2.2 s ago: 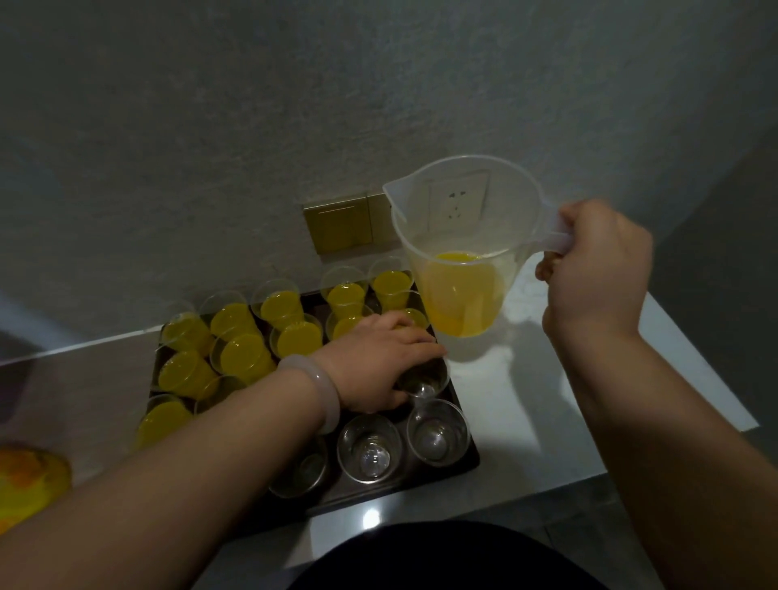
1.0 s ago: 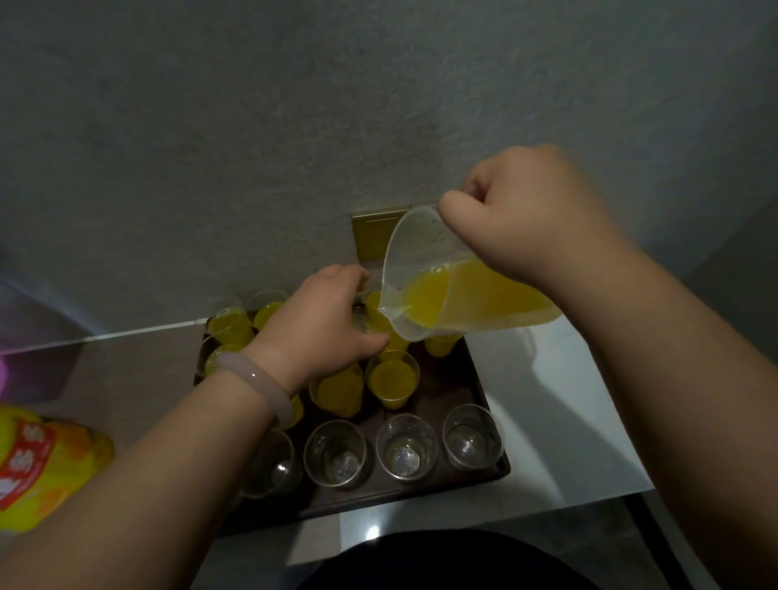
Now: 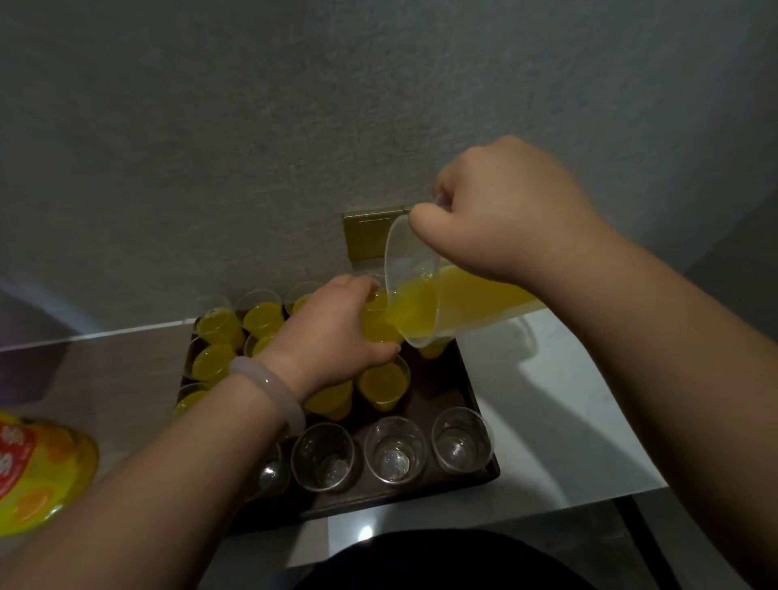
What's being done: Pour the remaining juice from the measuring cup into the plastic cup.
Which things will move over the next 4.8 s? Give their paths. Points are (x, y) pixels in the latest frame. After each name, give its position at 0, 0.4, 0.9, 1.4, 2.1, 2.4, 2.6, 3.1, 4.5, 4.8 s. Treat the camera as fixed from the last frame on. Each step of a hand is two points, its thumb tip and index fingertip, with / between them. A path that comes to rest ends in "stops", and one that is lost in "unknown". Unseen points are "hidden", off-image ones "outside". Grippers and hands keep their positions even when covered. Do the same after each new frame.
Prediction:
clear plastic measuring jug: (459, 285) (463, 275) (497, 266) (514, 262) (517, 274) (517, 279) (517, 282) (525, 282) (455, 286) (442, 275)
small clear plastic cup: (382, 321) (379, 317) (393, 316) (446, 355) (441, 379) stops
small clear plastic cup: (461, 442) (461, 442) (461, 442) (461, 442) (461, 442) (461, 442) (461, 442) (464, 439) (369, 302) (365, 317)
left hand: (403, 343)/(385, 273) (402, 337)/(383, 273) (415, 338)/(394, 270) (466, 384)/(464, 311) (440, 391)/(476, 343) (436, 385)/(478, 340) (430, 384)/(477, 341) (479, 456)/(495, 385) (386, 327)/(370, 260) (384, 341)/(368, 268)
right hand: (421, 200)/(468, 224) (442, 187)/(491, 212) (569, 200)/(578, 238) (611, 218)/(596, 255) (610, 236)/(593, 273) (611, 241)/(592, 276) (609, 244)/(593, 280) (618, 247)/(580, 268) (486, 202)/(505, 226) (445, 195)/(473, 211)

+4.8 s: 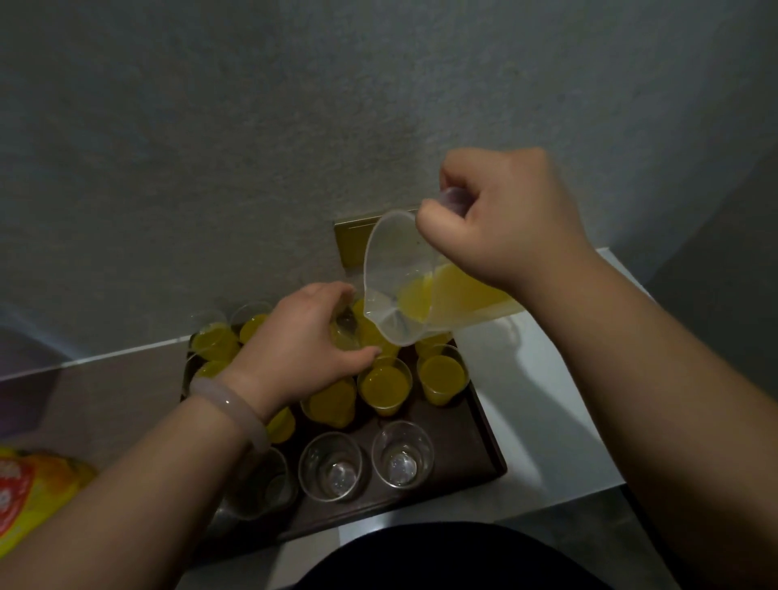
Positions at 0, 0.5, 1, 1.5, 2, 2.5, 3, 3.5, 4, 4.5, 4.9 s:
clear plastic measuring jug: (435, 280) (420, 290) (409, 296) (410, 294) (426, 281) (468, 269) (519, 246) (520, 263) (508, 276) (506, 283) (503, 287)
small clear plastic cup: (361, 324) (370, 330) (366, 331) (367, 331) (367, 326) (377, 320) (465, 377) (489, 408) (469, 424) stops
left hand: (382, 347)/(361, 275) (396, 348)/(370, 295) (390, 352)/(362, 300) (391, 353)/(363, 299) (392, 349)/(362, 290) (403, 343)/(370, 279) (494, 414)/(478, 330) (505, 441)/(514, 351) (475, 449)/(494, 380) (465, 443)/(494, 384) (468, 445)/(497, 381)
right hand: (432, 201)/(461, 214) (391, 207)/(425, 206) (377, 212)/(412, 206) (380, 208)/(415, 202) (407, 196)/(441, 193) (539, 199)/(563, 225) (634, 197)/(627, 231) (624, 214)/(625, 243) (604, 227)/(612, 256) (603, 234)/(603, 263) (599, 236)/(606, 266)

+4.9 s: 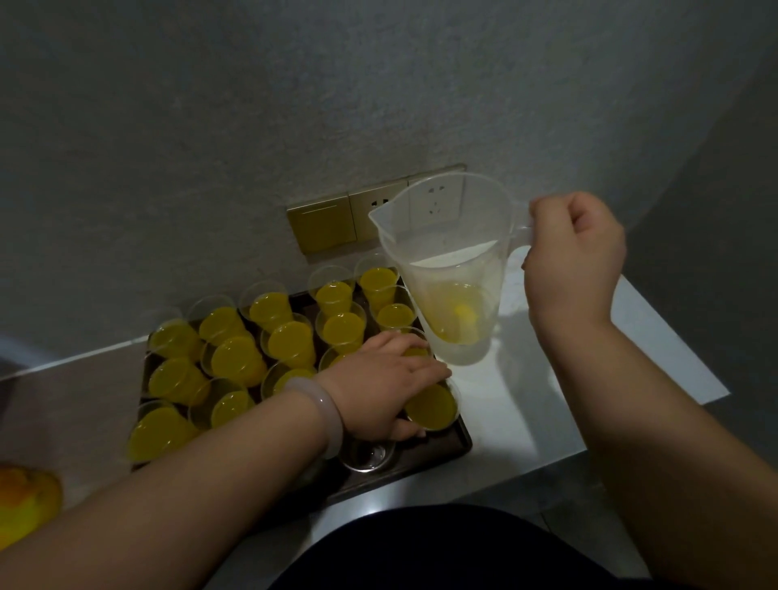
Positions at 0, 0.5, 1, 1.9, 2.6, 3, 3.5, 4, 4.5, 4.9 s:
clear plastic measuring jug: (450, 263) (444, 251) (348, 285) (123, 574) outside outside outside outside outside (403, 582)
left hand: (429, 423)/(457, 359) (417, 370)/(422, 324) (319, 362)/(300, 273) outside/(159, 477) outside/(343, 545) (304, 589)/(353, 533) outside/(347, 532) outside/(347, 537) (311, 586)/(350, 536) (310, 585)/(353, 531)
right hand: (541, 205)/(547, 235) (546, 180)/(553, 223) (436, 240)/(463, 269) (193, 551)/(234, 536) (308, 546)/(361, 505) (354, 498)/(403, 467) (369, 485)/(408, 460) (362, 449)/(401, 427) (355, 424)/(394, 423) (348, 410)/(387, 402)

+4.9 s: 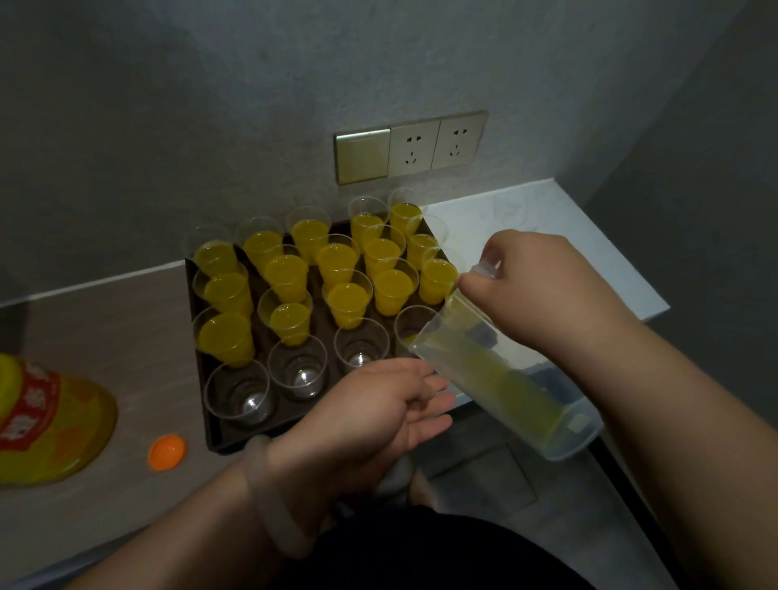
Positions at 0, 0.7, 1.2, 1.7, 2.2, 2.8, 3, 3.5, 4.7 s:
clear plastic measuring jug: (507, 377) (498, 360) (492, 350) (483, 349) (378, 301) (131, 283) (77, 265) outside outside
left hand: (429, 395)/(449, 367) (427, 390)/(439, 359) (428, 386)/(440, 355) (417, 380)/(428, 352) (333, 345)/(355, 298) (143, 337)/(153, 272) (106, 330)/(110, 265) (5, 385)/(19, 327) outside
right hand: (464, 260)/(481, 263) (451, 250)/(465, 252) (441, 246)/(454, 245) (437, 248)/(453, 247) (381, 211)/(407, 201) (228, 209)/(237, 208) (186, 209)/(191, 203) (59, 230)/(64, 219) (100, 359)/(108, 344)

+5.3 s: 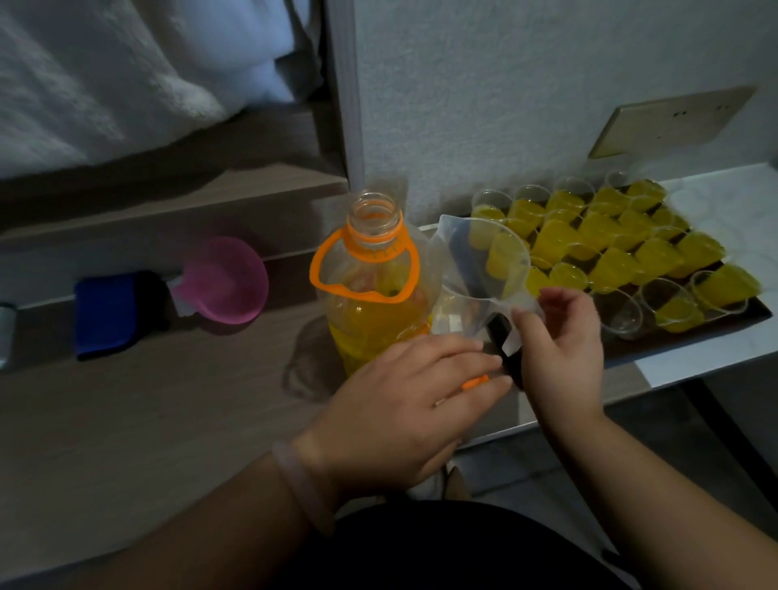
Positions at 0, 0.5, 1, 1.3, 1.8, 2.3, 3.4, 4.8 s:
large orange juice bottle with yellow label: (377, 298) (377, 298) (386, 302) (389, 296) (360, 314) (349, 318) (320, 296) (304, 288)
left hand: (460, 402)/(498, 372) (359, 350)/(318, 295) (412, 351)/(333, 274) (402, 356)/(347, 272) (377, 364)/(325, 244) (378, 368)/(340, 245) (356, 344)/(339, 216) (350, 343)/(341, 221)
right hand: (517, 303)/(537, 287) (385, 310)/(432, 232) (376, 326)/(436, 238) (359, 324)/(435, 236) (397, 297)/(464, 210) (395, 350)/(380, 255) (379, 328)/(392, 238) (379, 333)/(398, 241)

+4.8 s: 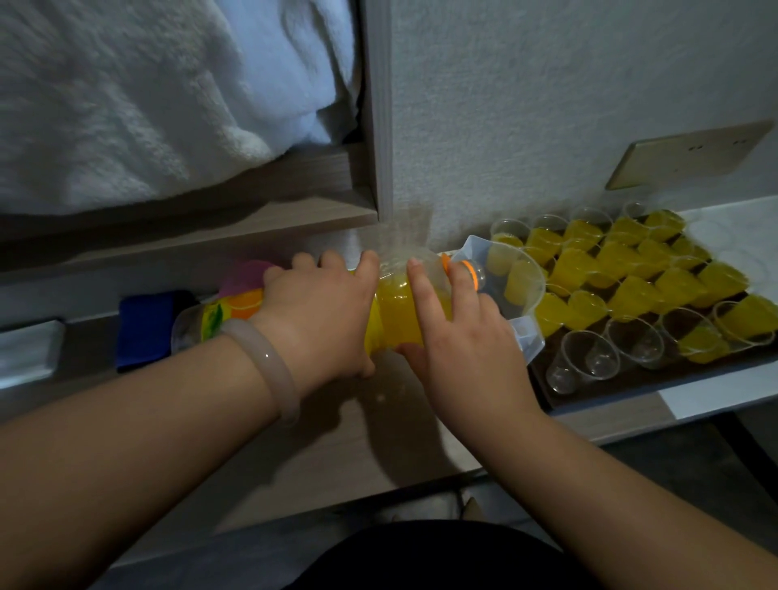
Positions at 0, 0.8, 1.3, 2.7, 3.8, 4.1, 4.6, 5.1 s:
left hand: (375, 363)/(370, 249) (381, 364)/(381, 244) (388, 360)/(398, 231) (393, 355)/(414, 225) (399, 358)/(425, 225) (397, 359)/(425, 225) (392, 355)/(423, 221) (396, 349)/(427, 216)
right hand: (402, 354)/(422, 269) (402, 351)/(429, 267) (405, 351)/(432, 268) (408, 348)/(444, 262) (413, 349)/(452, 261) (411, 349)/(452, 263) (409, 344)/(448, 257) (410, 338)/(451, 253)

